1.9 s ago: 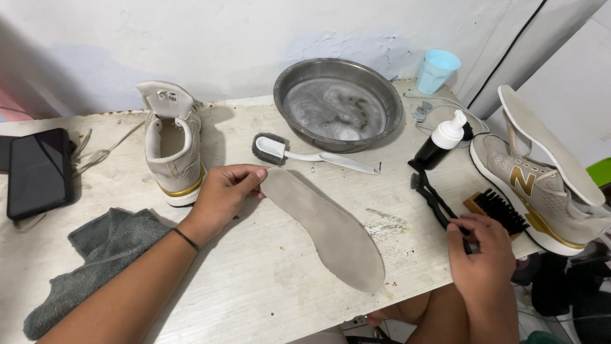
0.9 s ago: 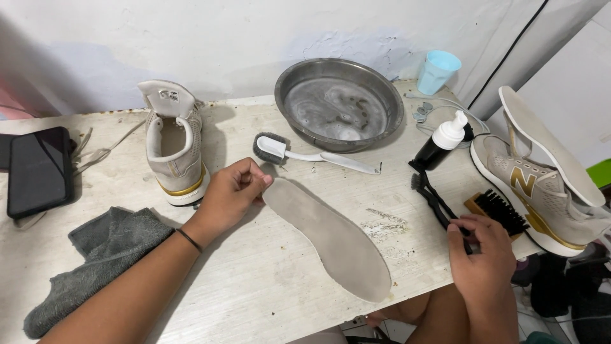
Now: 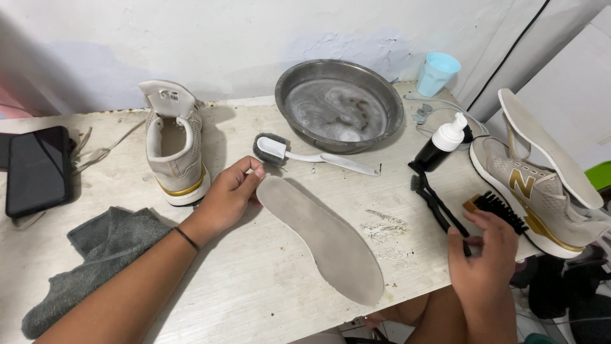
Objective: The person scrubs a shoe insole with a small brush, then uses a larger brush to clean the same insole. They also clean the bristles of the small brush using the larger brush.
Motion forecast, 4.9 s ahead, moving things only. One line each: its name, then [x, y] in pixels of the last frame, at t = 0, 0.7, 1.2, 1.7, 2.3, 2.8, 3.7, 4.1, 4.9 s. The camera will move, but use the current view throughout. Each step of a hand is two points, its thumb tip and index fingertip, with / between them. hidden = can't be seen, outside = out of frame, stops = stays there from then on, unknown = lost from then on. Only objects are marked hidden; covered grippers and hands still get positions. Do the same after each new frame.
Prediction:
left hand: [262, 169]/[263, 181] [251, 165]/[250, 173] [313, 259]/[325, 204] [305, 245]/[314, 192] [300, 256]/[315, 205] [299, 255]/[315, 199] [291, 243]/[302, 222] [309, 257]/[314, 241] [296, 219]/[282, 227]
right hand: [454, 229]/[465, 214] [348, 290]/[370, 239] [342, 296]/[377, 236] [346, 317]/[375, 251] [349, 311]/[359, 260] [350, 309]/[357, 260] [351, 306]/[353, 266] [367, 286]/[362, 273] [375, 279]/[367, 267]

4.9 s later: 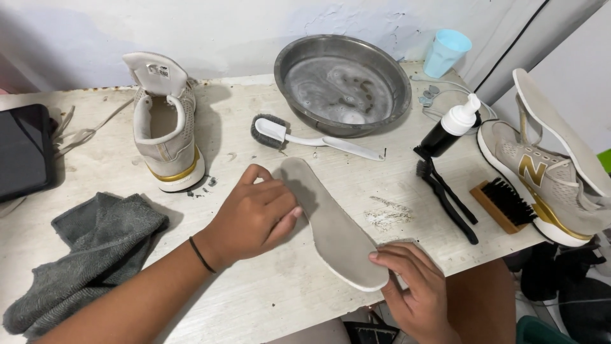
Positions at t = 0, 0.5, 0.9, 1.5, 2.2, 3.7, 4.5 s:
beige shoe insole: [333, 227] [324, 236] [324, 236] [329, 240] [332, 222] stops
small thin brush with black bristles: [447, 187] [447, 187] [447, 187] [447, 187] [447, 187] [435, 169] [376, 216]
left hand: [299, 207]/[283, 216] [279, 184]/[278, 190] [260, 185]/[275, 152] [311, 240]/[331, 226] [322, 245]/[335, 225] [320, 255]/[334, 230] [329, 232]/[324, 205]
right hand: [380, 269]/[372, 256] [375, 276]/[384, 290] [386, 273]/[382, 282] [387, 272]/[358, 275] [463, 198]/[458, 187] [434, 184]/[428, 171] [367, 222]/[380, 223]

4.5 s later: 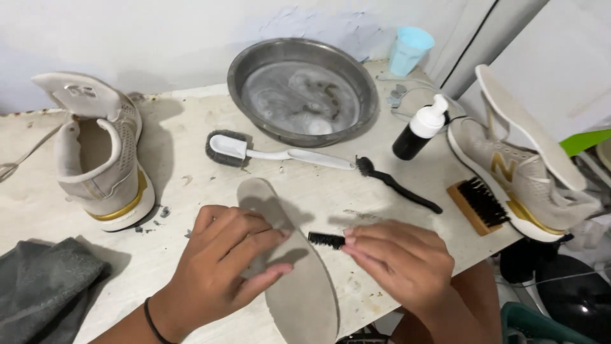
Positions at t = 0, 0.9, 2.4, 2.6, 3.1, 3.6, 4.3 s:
small thin brush with black bristles: [344, 243] [313, 248] [334, 243] [340, 244] [351, 242] [347, 245] [351, 251]
larger curved black brush with grey bristles: [399, 188] [399, 188] [394, 270] [397, 254] [385, 252] [388, 250] [405, 248]
left hand: [293, 265]/[284, 235] [281, 250]/[274, 249] [333, 245]/[339, 271] [337, 249]/[342, 277] [344, 249]/[349, 280] [345, 256]/[347, 274] [350, 259]/[350, 267]
right hand: [336, 247]/[349, 247] [320, 252]/[321, 245] [389, 273]/[381, 245] [389, 260]/[397, 252] [384, 256]/[388, 254] [385, 255]/[394, 255] [416, 257]/[419, 253]

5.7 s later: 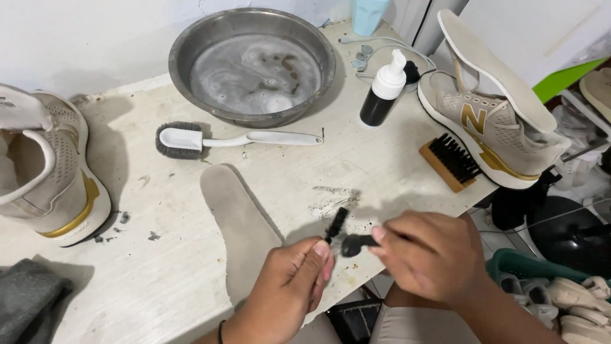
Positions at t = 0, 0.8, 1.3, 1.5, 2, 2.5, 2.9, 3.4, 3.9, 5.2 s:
small thin brush with black bristles: [328, 238] [330, 247] [332, 252] [329, 250] [338, 253] [339, 252] [345, 258] [340, 253] [337, 250] [343, 255]
larger curved black brush with grey bristles: [372, 241] [389, 233] [400, 222] [384, 248] [401, 226] [398, 227] [399, 230] [403, 236] [399, 228] [407, 235]
left hand: [326, 246]/[327, 283] [327, 259]/[328, 256] [327, 265]/[329, 265] [326, 262]/[327, 262] [334, 265]/[330, 270] [334, 264]/[329, 267] [338, 271]/[339, 256] [336, 266]/[333, 266] [334, 262]/[328, 266] [339, 267]/[334, 264]
right hand: [370, 243]/[372, 234] [388, 234]/[398, 229] [389, 224]/[396, 219] [378, 252]/[386, 247] [390, 227]/[401, 217] [393, 229]/[407, 231] [398, 235]/[403, 230] [403, 237]/[414, 240] [397, 234]/[409, 229] [409, 238]/[441, 239]

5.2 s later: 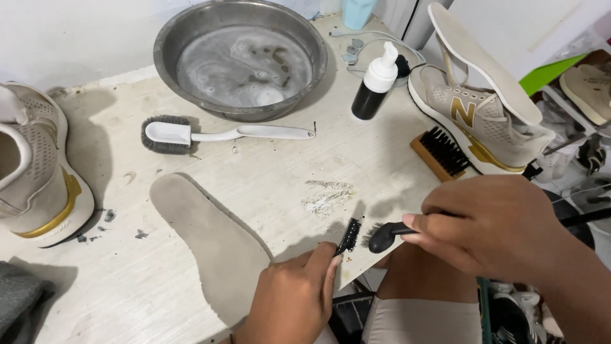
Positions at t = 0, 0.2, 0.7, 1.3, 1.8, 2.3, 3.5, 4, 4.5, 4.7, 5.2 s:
small thin brush with black bristles: [340, 249] [340, 252] [342, 256] [338, 252] [347, 256] [349, 257] [361, 271] [349, 270] stops
larger curved black brush with grey bristles: [405, 228] [407, 223] [380, 273] [401, 254] [408, 251] [430, 232] [470, 204] [413, 255] [406, 271] [409, 275] [424, 267]
left hand: [336, 262]/[331, 259] [336, 260]/[331, 263] [340, 267]/[336, 262] [338, 265]/[328, 271] [343, 262]/[346, 298] [346, 262]/[346, 299] [356, 276]/[350, 313] [349, 280]/[335, 294] [340, 282]/[326, 291] [304, 282]/[322, 273] [303, 283]/[321, 276]
right hand: [406, 232]/[438, 232] [406, 235]/[419, 228] [375, 279]/[381, 294] [389, 258]/[390, 267] [406, 262]/[420, 251] [426, 245]/[448, 237] [455, 202]/[482, 205] [410, 257]/[412, 271] [403, 270]/[402, 289] [407, 274]/[404, 290] [420, 266]/[430, 284]

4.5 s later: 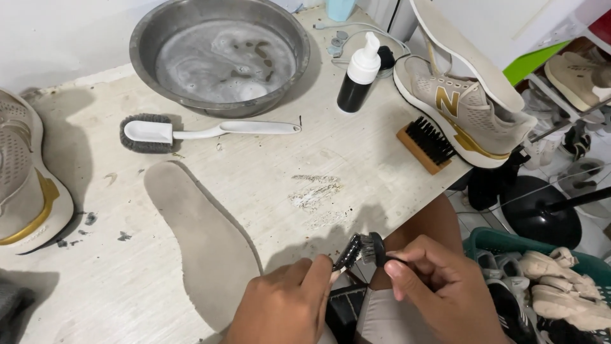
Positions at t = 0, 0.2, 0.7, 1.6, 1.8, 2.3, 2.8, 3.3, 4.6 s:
small thin brush with black bristles: [338, 266] [336, 263] [338, 262] [344, 270] [343, 271] [328, 251] [315, 237] [325, 245] [313, 233]
larger curved black brush with grey bristles: [396, 261] [399, 264] [414, 256] [423, 258] [418, 256] [399, 248] [431, 227] [414, 235] [378, 236]
left hand: [331, 274]/[318, 284] [296, 276]/[313, 267] [295, 278]/[312, 270] [304, 274]/[318, 267] [301, 276]/[317, 267] [291, 258]/[304, 262] [299, 242]/[290, 254] [280, 250]/[297, 253] [283, 237]/[282, 247]
right hand: [393, 260]/[393, 279] [397, 264]/[395, 279] [409, 255]/[419, 272] [414, 258]/[433, 272] [408, 257]/[435, 268] [391, 251]/[380, 259] [423, 233]/[417, 227] [408, 241]/[402, 235] [387, 237]/[386, 225]

